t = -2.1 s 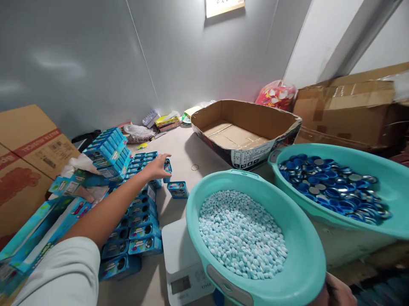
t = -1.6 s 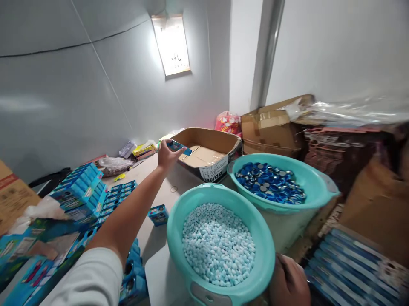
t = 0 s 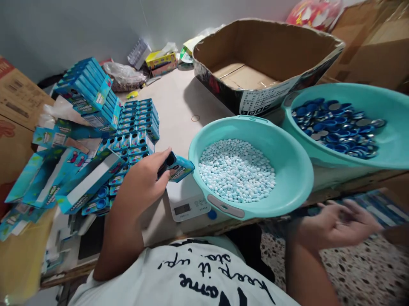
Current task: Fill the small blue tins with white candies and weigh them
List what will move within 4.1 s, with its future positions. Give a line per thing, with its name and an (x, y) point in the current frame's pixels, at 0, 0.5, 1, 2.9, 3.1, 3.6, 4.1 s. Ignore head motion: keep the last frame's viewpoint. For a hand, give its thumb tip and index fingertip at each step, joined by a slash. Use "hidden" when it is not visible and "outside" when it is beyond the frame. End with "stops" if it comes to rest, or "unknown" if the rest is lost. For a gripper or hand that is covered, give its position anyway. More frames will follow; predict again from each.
small blue candy tin: (178, 167) (183, 175) (166, 176) (174, 179) stops
left hand: (171, 170)/(173, 150) (180, 180)/(189, 165) (155, 172)/(153, 162) (172, 187)/(176, 169) stops
right hand: (327, 203)/(331, 181) (246, 182)/(246, 173) (211, 151)/(211, 143) unknown

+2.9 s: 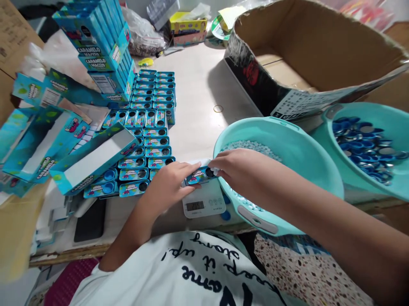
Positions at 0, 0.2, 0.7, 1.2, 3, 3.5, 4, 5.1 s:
left hand: (195, 185)/(204, 166) (196, 185)/(204, 165) (196, 184)/(203, 166) (197, 185)/(203, 165) (178, 165)/(181, 158) stops

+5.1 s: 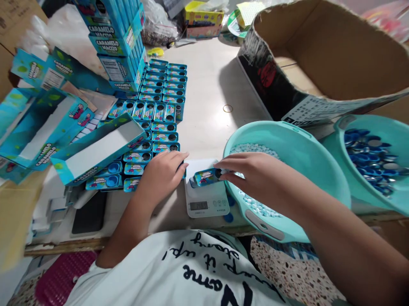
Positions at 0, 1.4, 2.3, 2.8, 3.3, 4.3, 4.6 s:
small blue candy tin: (208, 177) (208, 177) (208, 177) (208, 177) (208, 177) (218, 174) (221, 173)
left hand: (185, 163)/(189, 155) (185, 163)/(190, 154) (206, 179)/(208, 178) (174, 162)/(174, 163) (178, 164)/(178, 164) (234, 184)/(230, 159) (221, 179)/(224, 160)
right hand: (224, 169)/(213, 172) (244, 191)/(232, 179) (244, 178)/(229, 174) (275, 172)/(265, 166) (260, 171)/(253, 166) (328, 174)/(344, 155) (329, 177)/(322, 170)

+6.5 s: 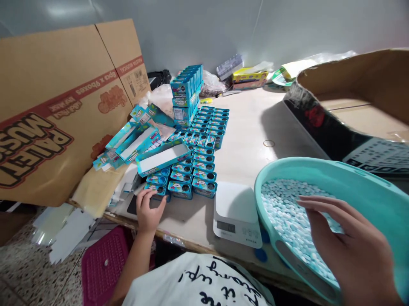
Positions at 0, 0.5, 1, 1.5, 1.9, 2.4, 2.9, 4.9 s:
open blue display carton: (164, 158) (164, 158) (164, 158) (161, 160) (161, 156) (167, 155) (165, 159) (154, 174)
left hand: (162, 195)/(156, 193) (148, 203)/(140, 193) (143, 202)/(139, 191) (147, 173)/(148, 169) (162, 167)/(160, 169) (170, 166)/(167, 162) (168, 170)/(166, 175) (276, 294)/(255, 229)
right hand: (304, 208)/(295, 207) (301, 208)/(295, 207) (305, 210)/(295, 209) (309, 208)/(294, 208) (306, 205)/(289, 203) (319, 204)/(298, 196) (318, 207)/(292, 199) (301, 236)/(279, 230)

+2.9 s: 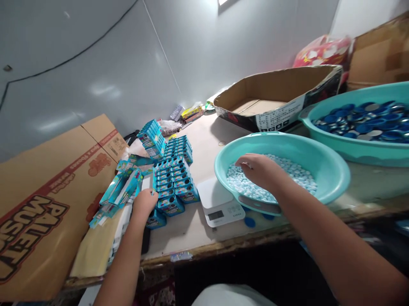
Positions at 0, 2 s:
open blue display carton: (147, 182) (137, 188)
left hand: (155, 193)/(156, 199) (227, 215)/(208, 189)
right hand: (244, 163)/(235, 167) (234, 179)/(229, 186)

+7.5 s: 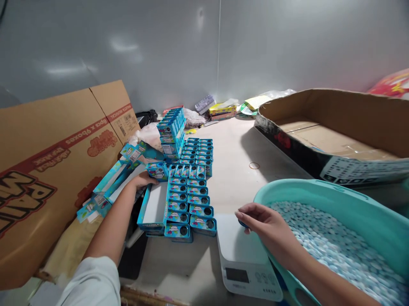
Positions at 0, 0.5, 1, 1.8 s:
left hand: (160, 184)/(160, 176) (158, 183)/(157, 177) (159, 183)/(157, 177) (175, 238)/(178, 231)

